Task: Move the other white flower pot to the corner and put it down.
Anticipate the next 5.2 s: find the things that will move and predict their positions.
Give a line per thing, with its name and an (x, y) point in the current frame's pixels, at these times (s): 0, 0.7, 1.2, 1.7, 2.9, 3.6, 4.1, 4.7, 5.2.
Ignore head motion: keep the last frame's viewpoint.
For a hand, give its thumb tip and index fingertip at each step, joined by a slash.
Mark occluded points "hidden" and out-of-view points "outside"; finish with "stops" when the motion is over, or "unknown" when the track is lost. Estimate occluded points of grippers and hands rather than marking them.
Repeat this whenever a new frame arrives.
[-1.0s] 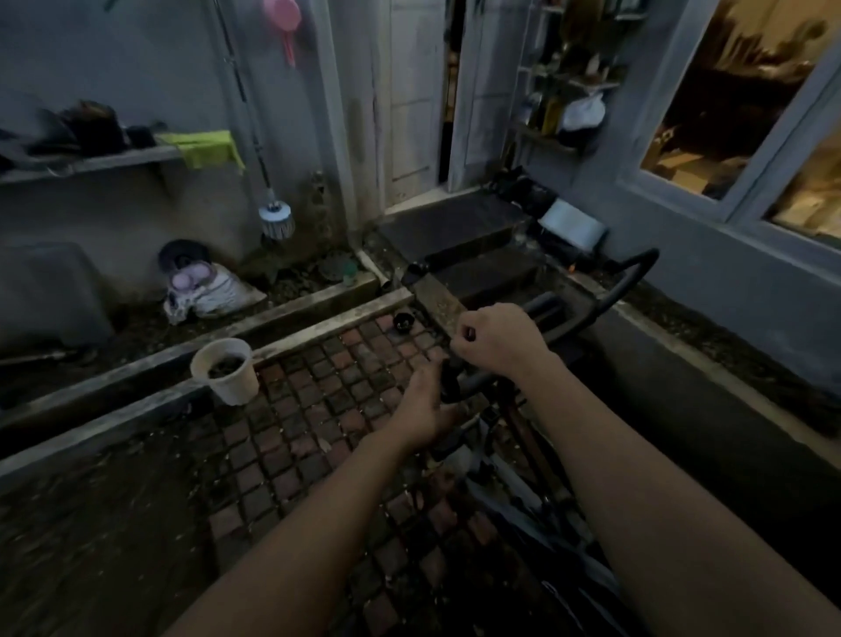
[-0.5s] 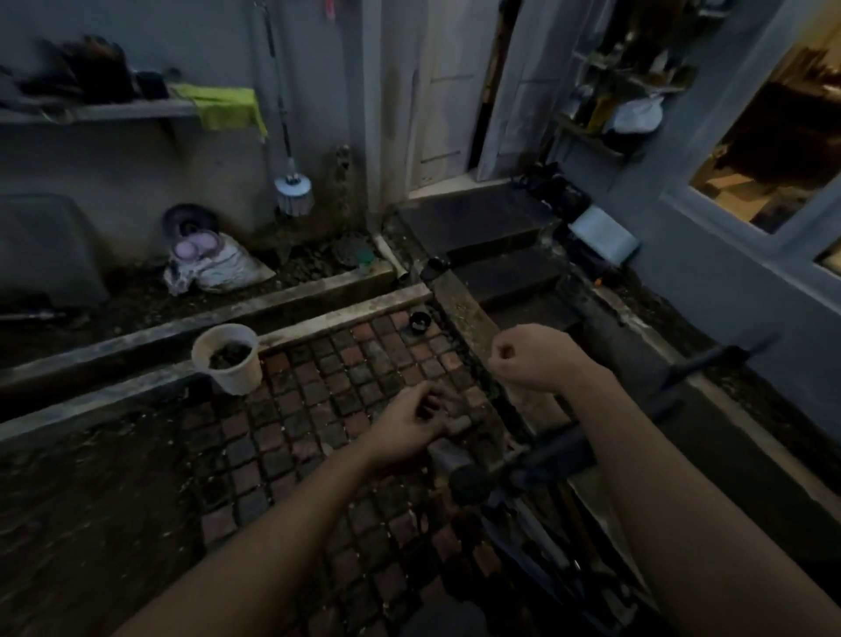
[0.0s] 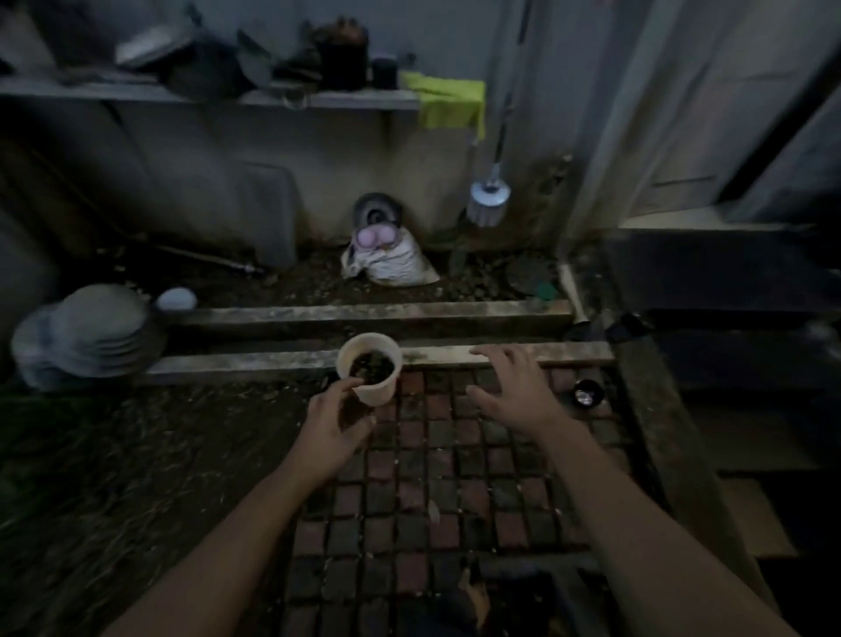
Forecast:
white ribbed flower pot with small seedlings: (371, 369) (370, 369) (368, 373) (363, 386) (365, 379) (341, 342) (118, 147) outside hidden
left hand: (378, 422)/(364, 383) (364, 388)/(364, 383) (353, 381)/(354, 378) (360, 405)/(336, 389) (373, 422)/(344, 395) (350, 388)/(324, 363) (142, 227)/(88, 185) unknown
right hand: (465, 387)/(472, 354) (380, 388)/(380, 380) (370, 387)/(373, 380) (346, 397)/(351, 392) (372, 418)/(389, 389) (350, 384)/(371, 351) (126, 196)/(186, 136) outside unknown

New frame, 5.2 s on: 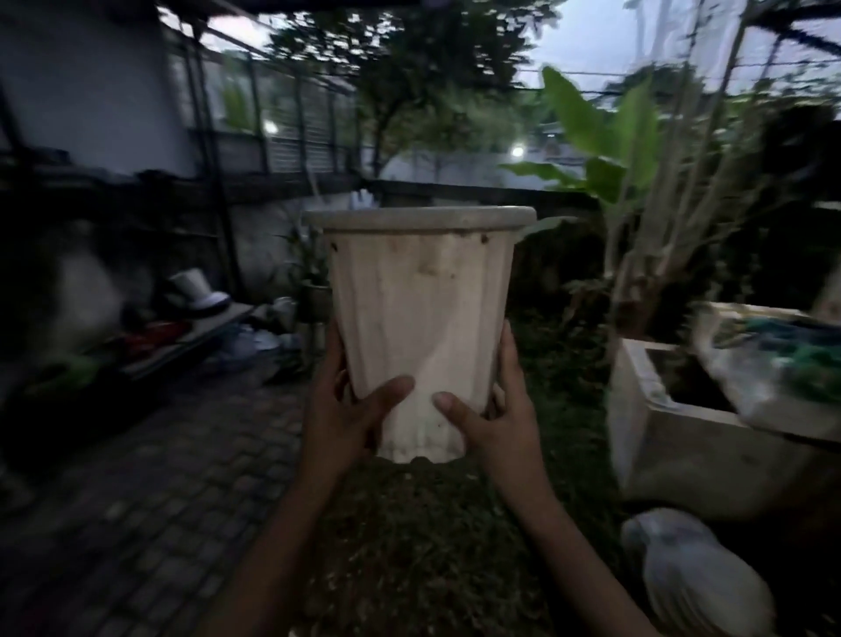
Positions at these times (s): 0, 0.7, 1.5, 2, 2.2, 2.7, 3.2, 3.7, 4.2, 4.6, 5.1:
white ribbed flower pot with small seedlings: (420, 328) outside outside outside outside outside outside outside outside outside outside
left hand: (418, 373)/(350, 303) outside outside outside outside outside outside outside outside outside outside
right hand: (435, 394)/(506, 318) outside outside outside outside outside outside outside outside outside outside

